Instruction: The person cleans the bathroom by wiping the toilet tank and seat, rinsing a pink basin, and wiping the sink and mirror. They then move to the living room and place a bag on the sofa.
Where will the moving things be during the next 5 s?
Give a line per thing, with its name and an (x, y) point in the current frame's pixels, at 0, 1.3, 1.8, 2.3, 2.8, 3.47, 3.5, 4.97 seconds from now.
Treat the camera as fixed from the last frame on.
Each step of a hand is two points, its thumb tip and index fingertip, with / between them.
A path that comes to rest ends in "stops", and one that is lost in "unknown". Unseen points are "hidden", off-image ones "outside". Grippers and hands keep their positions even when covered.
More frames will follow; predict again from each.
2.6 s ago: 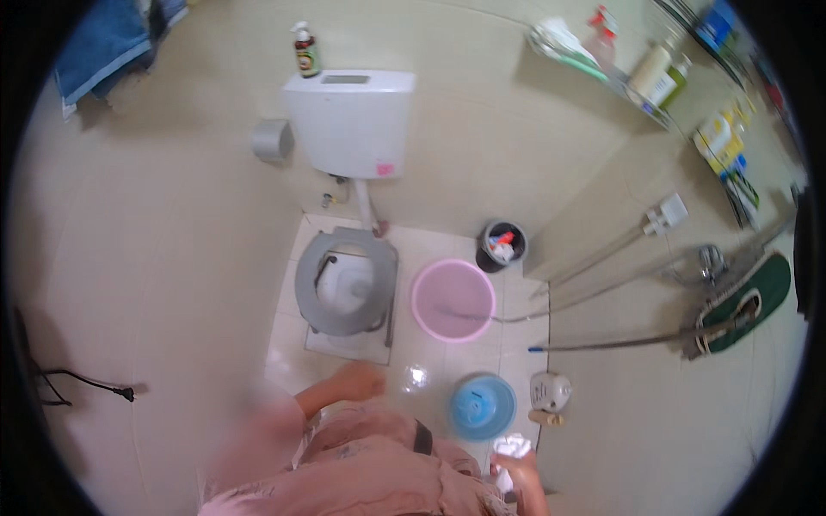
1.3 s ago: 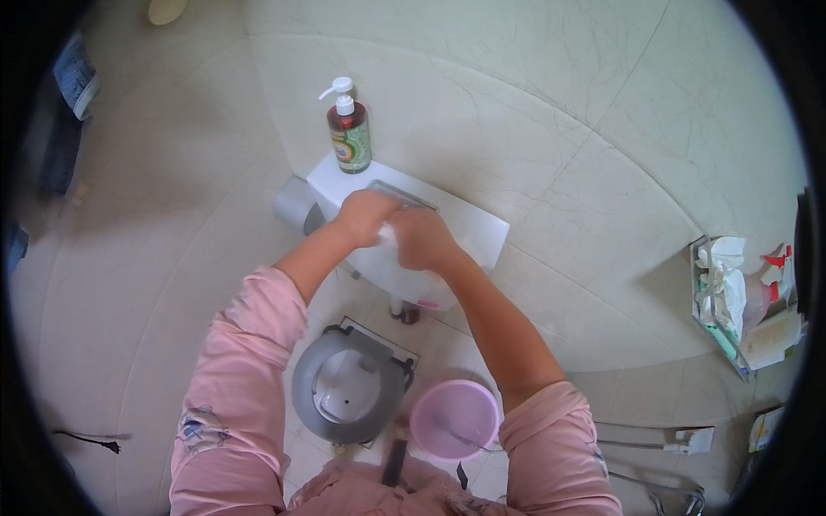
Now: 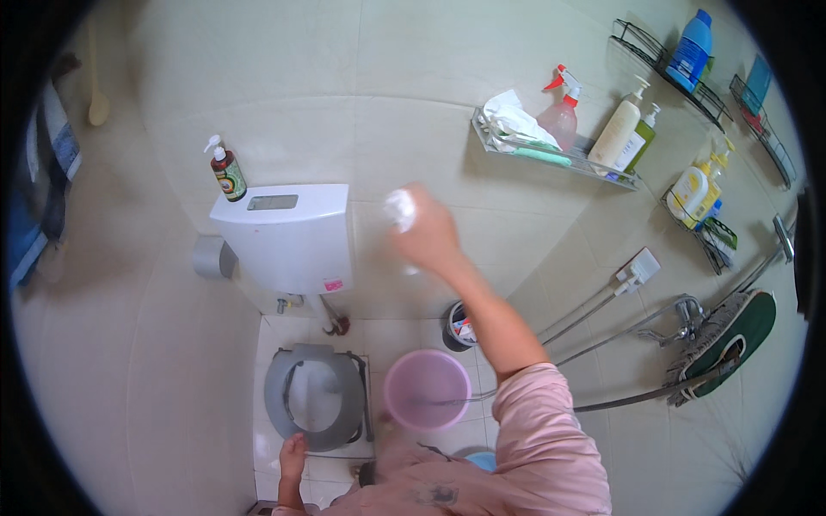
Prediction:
grey folding commode chair: (315, 396) (315, 396) (315, 396) (316, 400) (302, 488) (289, 470) (288, 468) (253, 475)
chrome handheld shower head: (441, 402) (441, 402) (441, 402) (441, 402) (441, 402) (441, 402) (441, 402) (423, 397)
left hand: (300, 443)/(304, 440) outside (318, 466)/(313, 465) (315, 441)/(310, 446) outside (292, 512)/(291, 512) (288, 510)/(287, 510) (252, 509)/outside
right hand: (398, 220)/(403, 193) (387, 362)/(379, 343) (373, 382)/(371, 367) (334, 354)/(337, 340) (306, 450)/(296, 438) (296, 426)/(291, 418) (296, 424)/(291, 416) (451, 411)/(456, 407)

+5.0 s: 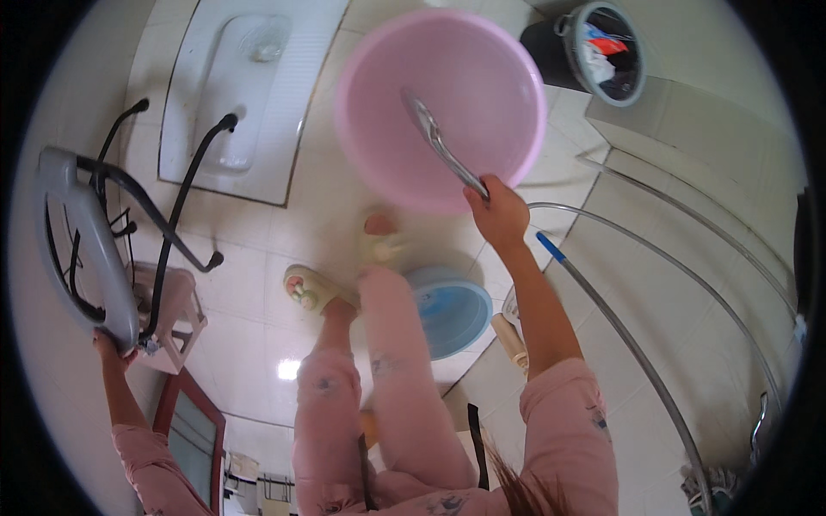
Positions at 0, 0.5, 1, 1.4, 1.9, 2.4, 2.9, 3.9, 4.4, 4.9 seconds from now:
grey folding commode chair: (103, 245) (99, 237) (94, 239) (95, 238) (102, 213) (98, 224) (102, 264) (117, 302) stops
chrome handheld shower head: (436, 139) (488, 336) (441, 316) stops
pink plastic basin: (440, 111) (440, 111) (440, 111) (430, 113) (396, 126) (380, 149) (385, 173) (372, 146) (246, 136) (214, 175)
left hand: (96, 324)/(106, 331) (99, 314)/(94, 309) (105, 316)/(91, 305) (148, 327)/(113, 296) (158, 302)/(120, 265) (149, 301)/(113, 268) (146, 357)/(121, 330) (308, 182)/(305, 175) (219, 220)/(214, 210) (220, 268)/(208, 259)
right hand: (473, 192)/(486, 188) (485, 375)/(496, 377) (474, 247)/(484, 236) (444, 198)/(455, 185) (447, 204)/(469, 183) (432, 218)/(453, 198) (443, 244)/(462, 223) (469, 207)/(486, 183) (362, 136)/(370, 112) (338, 141)/(343, 106)

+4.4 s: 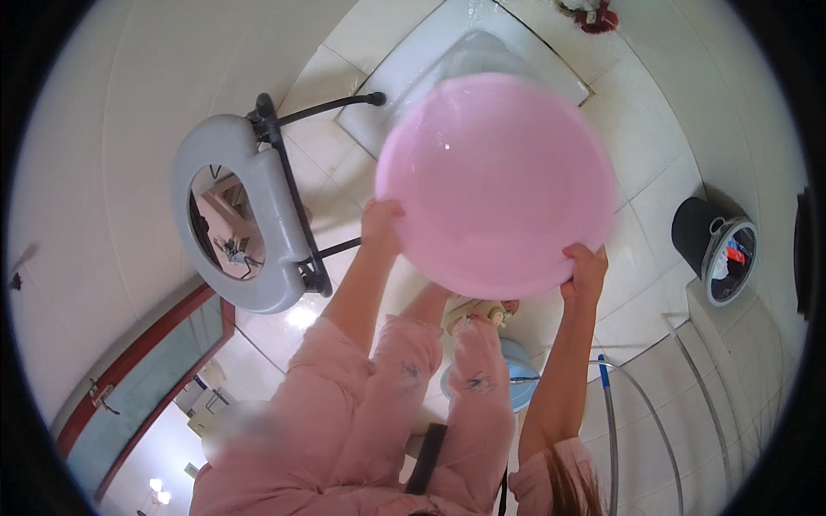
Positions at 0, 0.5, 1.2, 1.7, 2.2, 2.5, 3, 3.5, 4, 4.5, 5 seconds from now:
pink plastic basin: (496, 186) (465, 202) (497, 385) (365, 434) (339, 419) (331, 394) (316, 341) (332, 373) (343, 347) (364, 398) (363, 383)
left hand: (399, 212)/(396, 198) (384, 256)/(370, 237) (416, 366)/(417, 341) (309, 392)/(310, 374) (297, 384)/(300, 370) (295, 358)/(302, 345) (271, 310)/(275, 298) (300, 338)/(313, 331) (284, 306)/(296, 302) (326, 343)/(339, 345) (318, 323)/(331, 324)
right hand: (570, 246)/(579, 225) (566, 251)/(574, 219) (543, 441)/(567, 417) (406, 464)/(431, 448) (372, 448)/(388, 438) (367, 427)/(381, 419) (343, 381)/(358, 373) (359, 402)/(371, 396) (359, 391)/(375, 381) (382, 431)/(395, 425) (380, 420)/(391, 411)

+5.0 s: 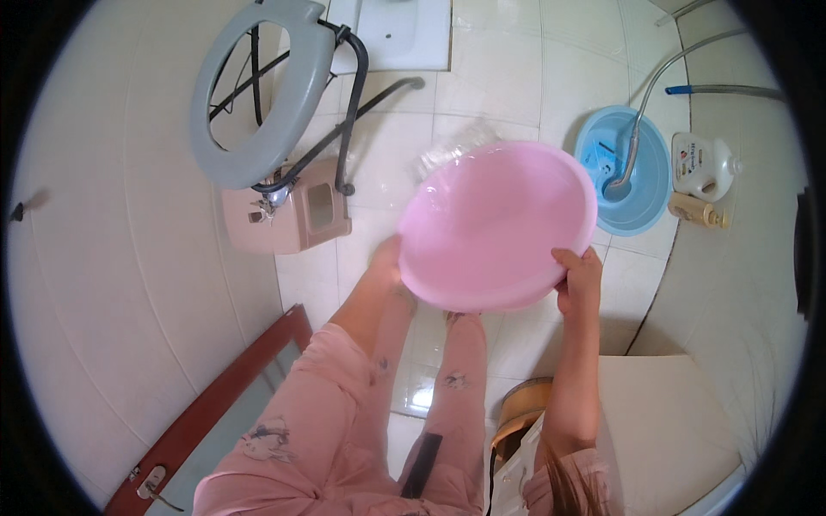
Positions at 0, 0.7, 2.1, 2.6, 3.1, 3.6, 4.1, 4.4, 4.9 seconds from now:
chrome handheld shower head: (623, 177) (623, 177) (623, 177) (623, 177) (623, 177) (621, 168) (730, 177) hidden hidden
pink plastic basin: (497, 226) (555, 297) (626, 18) outside (571, 25) (559, 32) (609, 51) stops
left hand: (404, 234)/(421, 233) (444, 296)/(458, 291) (508, 158)/(516, 138) (402, 63)/(412, 66) (531, 8)/(516, 1) (517, 18)/(506, 17) (660, 73)/(655, 58) unknown
right hand: (558, 249)/(560, 235) (609, 390)/(622, 365) unknown

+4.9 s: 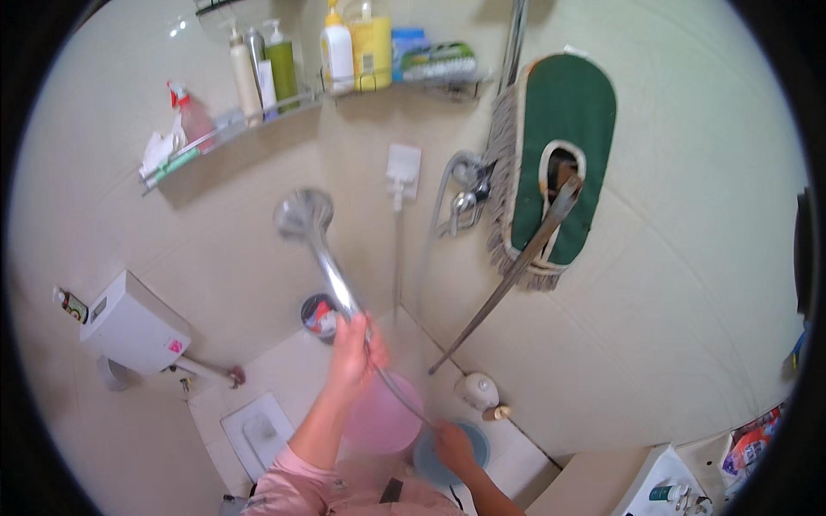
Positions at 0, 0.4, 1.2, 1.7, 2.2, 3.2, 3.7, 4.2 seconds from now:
chrome handheld shower head: (319, 248) outside outside hidden hidden hidden hidden hidden
blue plastic basin: (452, 451) (452, 451) (452, 451) (452, 451) (452, 451) (453, 459) (423, 475) outside
left hand: (356, 313)/(368, 319) outside/(417, 4) outside (482, 9)/outside (373, 429)/(372, 424) (346, 411)/(346, 410) (353, 432)/(357, 415) (363, 412)/(384, 398)
right hand: (435, 438)/(436, 426) (532, 359)/(537, 345) (459, 475)/(462, 471) (456, 455)/(453, 449) (447, 497)/(448, 493) (441, 483)/(443, 483) (400, 510)/(404, 507) outside

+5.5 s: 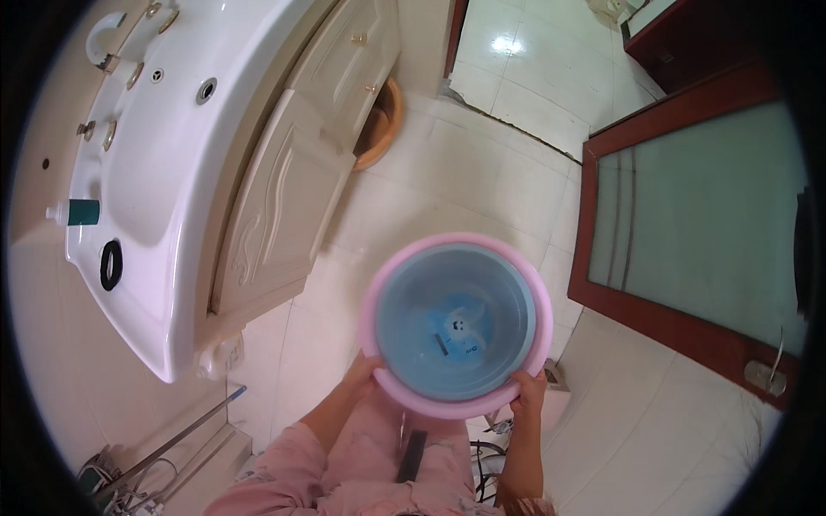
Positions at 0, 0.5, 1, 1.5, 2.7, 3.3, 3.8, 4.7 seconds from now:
pink plastic basin: (456, 326) (490, 251) (535, 242) (516, 233) (415, 190) stops
blue plastic basin: (454, 322) (491, 246) (534, 236) (515, 228) (412, 184) stops
orange plastic basin: (378, 125) (378, 125) (378, 125) (388, 133) hidden hidden hidden (232, 335)
black hair tie: (111, 264) (111, 264) (111, 264) (111, 264) (111, 264) (111, 264) (152, 291) (140, 312)
left hand: (385, 363)/(384, 337) (417, 265)/(412, 256) (389, 190)/(369, 167) (404, 168)/(393, 173) (385, 293)/(389, 295) (220, 307)/(190, 277) (168, 311)/(157, 304) (165, 318)/(148, 321)
right hand: (513, 373)/(525, 354) (550, 298)/(553, 284) (578, 293)/(582, 282) (579, 296)/(580, 286) (480, 255)/(481, 251) (517, 276)/(518, 260) (212, 190)/(192, 162) (244, 156)/(220, 163)

